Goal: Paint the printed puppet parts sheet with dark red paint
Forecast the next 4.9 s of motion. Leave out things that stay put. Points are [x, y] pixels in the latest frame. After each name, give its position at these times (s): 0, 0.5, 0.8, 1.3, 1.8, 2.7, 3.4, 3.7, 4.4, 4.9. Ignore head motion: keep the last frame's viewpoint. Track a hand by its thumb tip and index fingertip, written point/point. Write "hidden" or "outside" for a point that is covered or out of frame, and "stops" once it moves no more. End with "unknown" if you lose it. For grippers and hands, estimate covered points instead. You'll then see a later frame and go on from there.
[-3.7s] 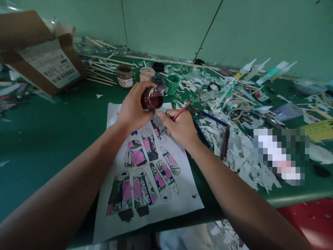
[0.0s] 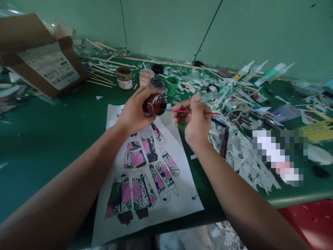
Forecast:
jar of dark red paint: [156, 105] [156, 105] [155, 105] [151, 98] stops
thin red paintbrush: [190, 112] [186, 112] [185, 109] [178, 117] stops
left hand: [156, 113]/[162, 94] [155, 114]/[163, 95] [155, 113]/[162, 95] [154, 107]/[156, 89] stops
right hand: [195, 92]/[175, 112] [182, 97]/[172, 112] [190, 91]/[174, 109] [167, 101]/[168, 122] [161, 108]/[167, 126] [161, 110]/[167, 126] stops

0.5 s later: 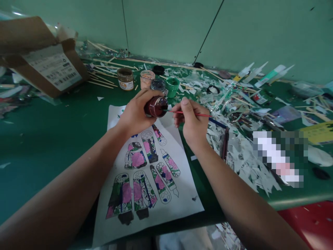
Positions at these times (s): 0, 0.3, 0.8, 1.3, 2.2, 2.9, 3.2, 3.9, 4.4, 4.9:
jar of dark red paint: [157, 106] [156, 106] [152, 99] stops
thin red paintbrush: [186, 113] [186, 110] [178, 118] stops
left hand: [156, 115]/[164, 96] [156, 114]/[163, 96] [155, 108]/[157, 90] [155, 108]/[156, 91] [153, 110]/[156, 92] [152, 110]/[156, 92] [152, 111]/[157, 91] [154, 109]/[157, 92] stops
right hand: [182, 98]/[173, 113] [190, 92]/[175, 110] [167, 102]/[168, 123] [161, 109]/[168, 127] [162, 110]/[167, 127] stops

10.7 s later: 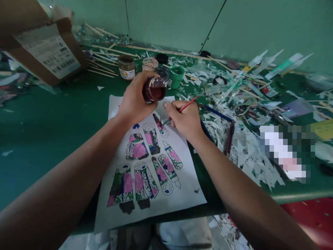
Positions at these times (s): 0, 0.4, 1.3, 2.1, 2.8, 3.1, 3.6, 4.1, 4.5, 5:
thin red paintbrush: [180, 111] [180, 110] [179, 112] [180, 111] [180, 111] [180, 111] [180, 111] [179, 112] [180, 112] [192, 105]
right hand: [165, 103]/[173, 120] [165, 100]/[171, 119] [163, 104]/[168, 122] [163, 104]/[169, 122] [164, 103]/[169, 121] [164, 102]/[169, 120] [164, 104]/[170, 121] [165, 104]/[169, 120] [165, 103]/[169, 120] [183, 87]/[176, 110]

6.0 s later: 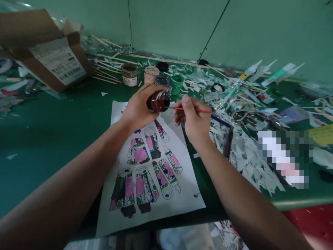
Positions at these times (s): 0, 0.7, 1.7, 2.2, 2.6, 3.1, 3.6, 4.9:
thin red paintbrush: [188, 109] [189, 109] [189, 108] [188, 109] [187, 109] [183, 116] stops
right hand: [185, 94]/[175, 107] [188, 91]/[177, 110] [184, 94]/[176, 108] [187, 92]/[178, 109] [188, 92]/[179, 110] [170, 102]/[176, 122] [170, 103]/[177, 124] [168, 107]/[177, 124]

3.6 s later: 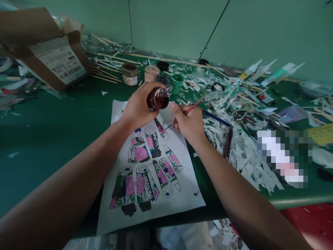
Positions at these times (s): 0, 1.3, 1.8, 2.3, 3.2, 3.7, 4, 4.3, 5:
jar of dark red paint: [158, 99] [157, 98] [146, 90] [136, 98] [138, 100] [138, 100] [140, 100] [147, 105] [145, 105]
left hand: [163, 107]/[164, 89] [158, 107]/[163, 88] [144, 102]/[149, 80] [136, 109]/[138, 83] [138, 112]/[142, 90] [138, 112]/[142, 90] [137, 112]/[145, 91] [146, 114]/[154, 94] [144, 113]/[153, 94]
right hand: [170, 102]/[177, 123] [168, 106]/[177, 124] [170, 101]/[173, 120] [172, 103]/[172, 122] [166, 109]/[174, 125] [167, 109]/[174, 125] [175, 102]/[178, 120] [185, 98]/[171, 111] [173, 105]/[169, 112]

